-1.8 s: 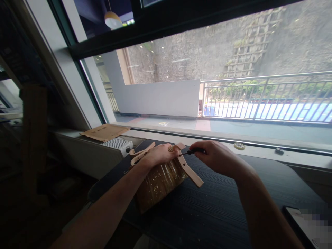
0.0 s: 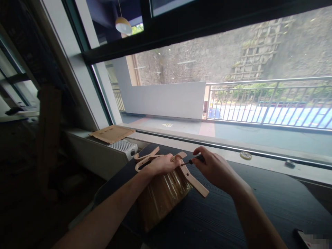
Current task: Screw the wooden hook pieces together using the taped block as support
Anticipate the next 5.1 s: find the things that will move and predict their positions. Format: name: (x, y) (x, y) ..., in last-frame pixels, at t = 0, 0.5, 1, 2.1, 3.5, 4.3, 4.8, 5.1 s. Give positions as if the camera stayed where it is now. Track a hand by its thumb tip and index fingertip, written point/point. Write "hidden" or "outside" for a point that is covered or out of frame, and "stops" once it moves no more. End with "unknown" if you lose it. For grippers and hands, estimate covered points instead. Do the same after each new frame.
black-handled screwdriver: (193, 160) (177, 176) (174, 174) (169, 171) (171, 171) stops
wooden hook with screw holes: (188, 176) (188, 190) (184, 187) (183, 185) (184, 185) (185, 185) (186, 184) (183, 185)
brown taped block: (163, 197) (172, 229) (180, 226) stops
left hand: (183, 159)/(176, 163) (173, 189)/(173, 173) (170, 186)/(175, 178) (169, 185)/(174, 178) (170, 184)/(175, 178) (174, 185)/(174, 168) (171, 184)/(171, 166) (164, 179)/(168, 170)
right hand: (195, 159)/(194, 157) (179, 175)/(176, 175) (174, 173)/(178, 170) (168, 172)/(169, 168) (172, 168)/(172, 166) (173, 170)/(171, 169) (177, 169)/(175, 169) (176, 169)/(174, 171)

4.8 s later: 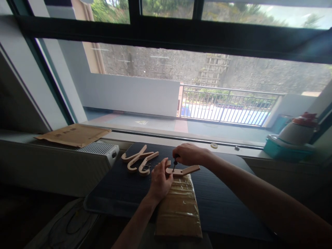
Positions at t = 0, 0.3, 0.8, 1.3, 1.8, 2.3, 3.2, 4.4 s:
left hand: (169, 174)/(168, 159) (166, 170)/(169, 163) (167, 167)/(170, 166) (167, 167)/(171, 163) stops

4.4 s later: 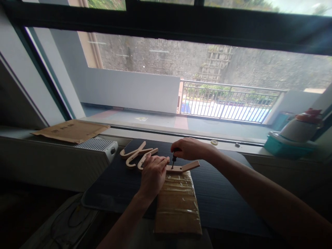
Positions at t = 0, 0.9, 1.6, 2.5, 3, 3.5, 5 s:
left hand: (165, 166)/(171, 160) (165, 165)/(171, 160) (158, 165)/(163, 157) (151, 168)/(156, 152) (152, 159)/(153, 161) (166, 163)/(168, 151) (165, 166)/(170, 159)

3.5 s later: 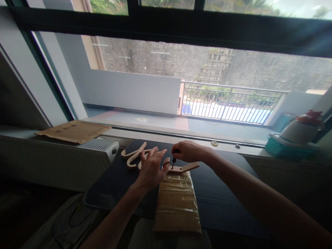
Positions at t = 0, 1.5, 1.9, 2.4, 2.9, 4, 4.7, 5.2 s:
left hand: (166, 163)/(168, 151) (165, 166)/(170, 159) stops

